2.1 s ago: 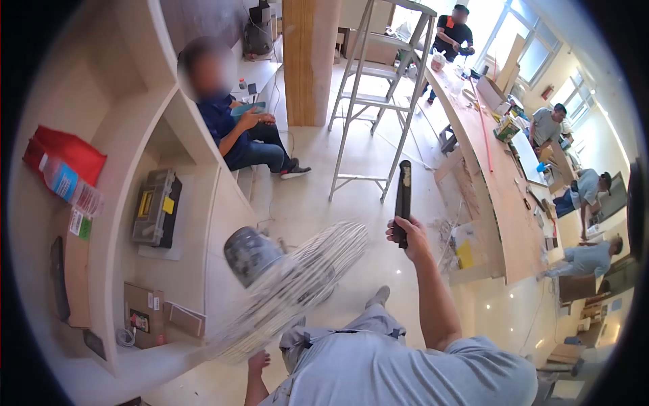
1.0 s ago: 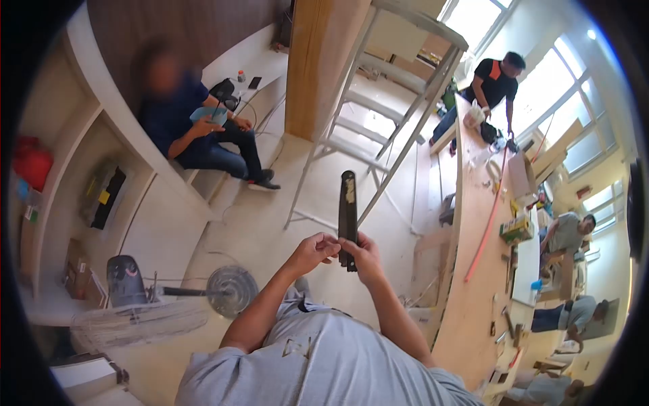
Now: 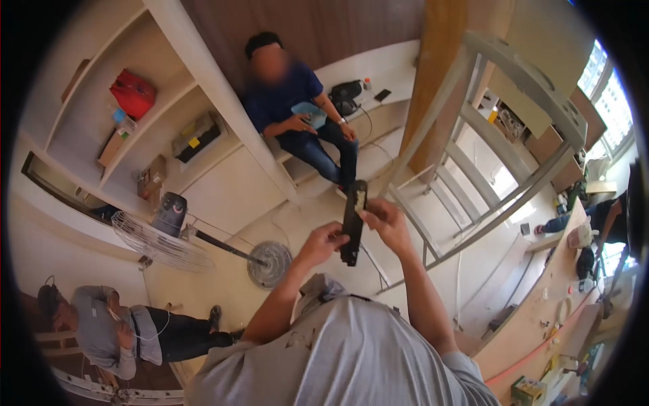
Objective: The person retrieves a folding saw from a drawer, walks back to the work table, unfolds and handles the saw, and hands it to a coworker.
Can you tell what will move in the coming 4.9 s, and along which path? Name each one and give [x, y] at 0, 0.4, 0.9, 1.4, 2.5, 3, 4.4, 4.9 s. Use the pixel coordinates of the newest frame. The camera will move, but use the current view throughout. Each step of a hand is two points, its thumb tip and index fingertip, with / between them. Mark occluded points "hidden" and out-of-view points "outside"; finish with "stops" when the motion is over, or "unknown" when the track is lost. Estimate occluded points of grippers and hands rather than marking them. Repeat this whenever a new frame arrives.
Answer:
black-handled folding saw: [353, 222] [336, 202] [305, 166] [301, 176] [323, 176] [330, 177] [346, 192] [352, 221]
left hand: [348, 237]/[347, 234] [325, 207]/[326, 202] [281, 150]/[280, 154] [279, 158]/[279, 161] [339, 204]/[337, 205] [337, 201]/[337, 200] [347, 217]/[360, 227] [338, 234]/[361, 248]
right hand: [364, 211]/[366, 205] [342, 185]/[348, 184] [371, 181]/[373, 180] [348, 210]/[349, 208] [336, 221]/[340, 214] [355, 241]/[361, 236] [406, 309]/[405, 310] [392, 356]/[390, 354]

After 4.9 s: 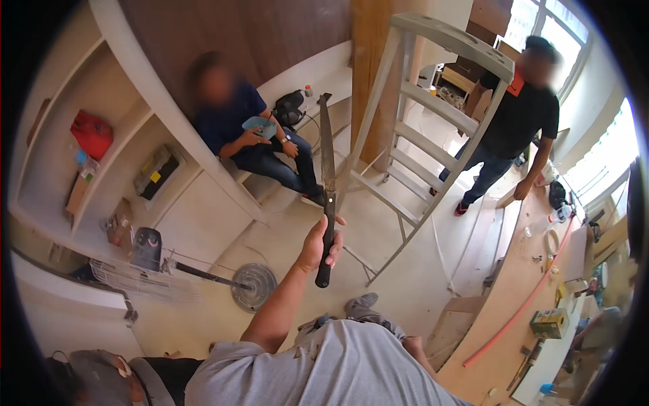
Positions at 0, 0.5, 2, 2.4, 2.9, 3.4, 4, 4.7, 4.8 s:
black-handled folding saw: [330, 198] [322, 216] [439, 294] [519, 269] [529, 260] [538, 254] [536, 226] [536, 214] [540, 217]
left hand: [320, 212]/[345, 222] [291, 252]/[316, 261] [386, 352]/[381, 351] [380, 348]/[376, 349] [327, 337]/[326, 340] [379, 290]/[376, 294] [374, 288]/[371, 293] [383, 284]/[378, 285] [383, 284]/[378, 286]
right hand: [403, 334]/[401, 333] [401, 348]/[400, 348] [453, 333]/[447, 327] [542, 320]/[540, 311] [557, 296]/[559, 289] [563, 259]/[565, 257] [564, 226]/[566, 225] [560, 211]/[561, 211] [560, 209]/[562, 210]

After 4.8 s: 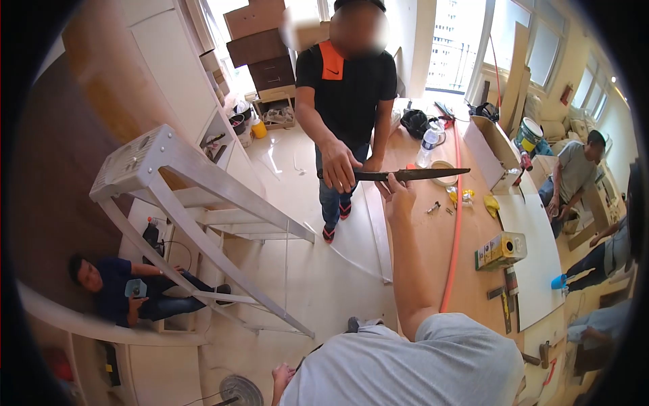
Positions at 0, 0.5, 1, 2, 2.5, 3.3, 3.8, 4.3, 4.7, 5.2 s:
black-handled folding saw: [400, 176] [339, 157] stops
left hand: [286, 357]/[287, 359] [290, 364]/[292, 366] [295, 355]/[296, 356] [327, 400]/[329, 396] [336, 405]/[337, 403] outside outside outside outside [392, 403]/[387, 399]
right hand: [392, 172]/[396, 168] [389, 158]/[394, 155] [357, 300]/[359, 300] [362, 395]/[365, 395] [359, 405]/outside outside outside outside outside outside

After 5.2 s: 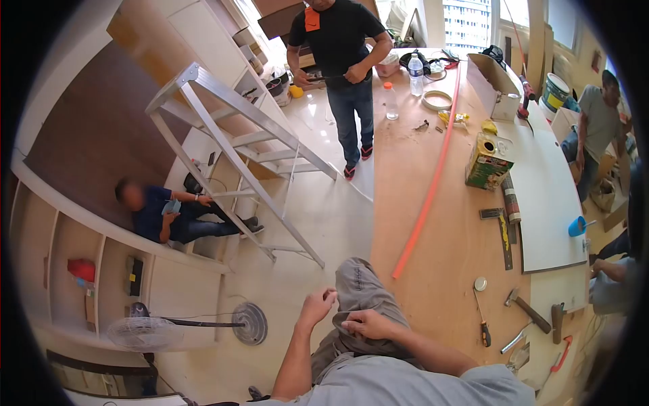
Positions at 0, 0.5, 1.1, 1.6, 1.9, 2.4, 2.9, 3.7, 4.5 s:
black-handled folding saw: [330, 77] [330, 77] [330, 77] [330, 77] [330, 77] [330, 77] [344, 140] [376, 252] [392, 263]
left hand: [337, 295]/[335, 292] [384, 282]/[381, 281] [381, 283]/[379, 282] [376, 284]/[374, 283] [372, 267]/[374, 273] [339, 151]/[352, 157] [339, 143]/[346, 148] [337, 268]/[328, 267] [246, 263]/[252, 253]
right hand: [345, 322]/[349, 327] [345, 340]/[349, 335] [345, 336]/[357, 338] [341, 337]/[346, 339] [343, 325]/[347, 326] [345, 308]/[350, 308] [344, 301]/[349, 301] [385, 255]/[380, 238] [391, 296]/[397, 280]

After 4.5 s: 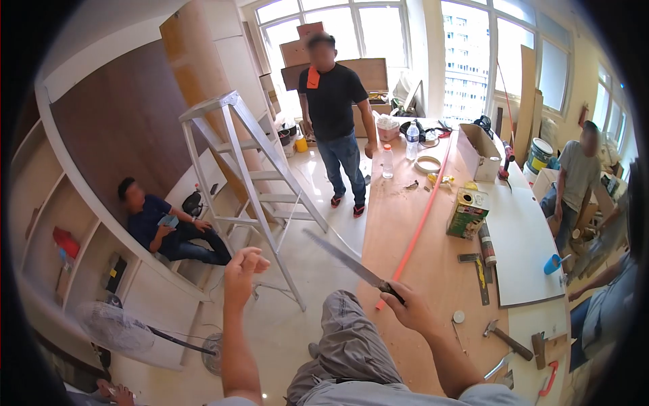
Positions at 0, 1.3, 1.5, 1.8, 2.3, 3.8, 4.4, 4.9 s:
black-handled folding saw: [379, 284] [322, 327] [311, 327] [301, 322] [298, 325] [332, 305] [369, 308] [441, 297]
left hand: [262, 255]/[265, 252] [305, 277]/[306, 280] [306, 277]/[306, 280] [306, 277]/[307, 280] [314, 279]/[312, 278] [347, 311]/[342, 300] [370, 328]/[371, 320] [404, 318]/[407, 312]
right hand: [382, 294]/[387, 283] [361, 320]/[363, 301] [362, 319]/[363, 301] [361, 320]/[362, 302] [359, 325]/[358, 308] [362, 265]/[367, 250] [373, 286]/[376, 275] [405, 296]/[413, 290]

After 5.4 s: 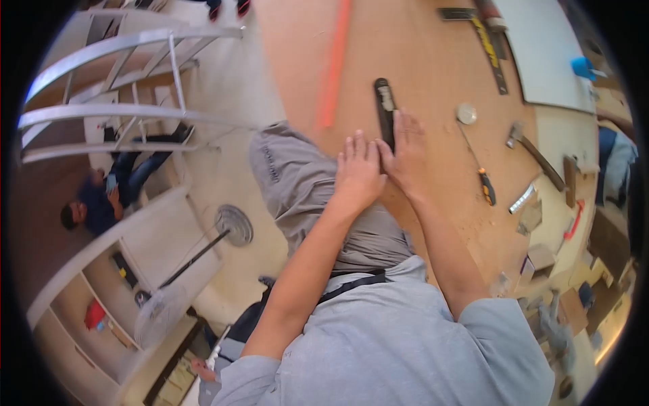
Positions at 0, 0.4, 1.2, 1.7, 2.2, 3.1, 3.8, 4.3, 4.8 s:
black-handled folding saw: [387, 120] [384, 122] [285, 124] [130, 349] [269, 136] [451, 88] [448, 93] [447, 89] [421, 91]
left hand: [381, 174]/[371, 138] [378, 166]/[367, 142] [387, 183]/[390, 167] [381, 179]/[380, 160] [383, 172]/[386, 152] [381, 173]/[374, 166] [400, 146]/[399, 148] [390, 150]/[390, 152] [376, 147]/[381, 150]
right hand: [383, 138]/[400, 110] [377, 138]/[390, 113] [250, 128]/[243, 116] [118, 349]/[125, 334] [224, 165]/[229, 138] [442, 112]/[438, 113] [436, 112]/[467, 108] [449, 122]/[474, 104] [428, 128]/[439, 120]

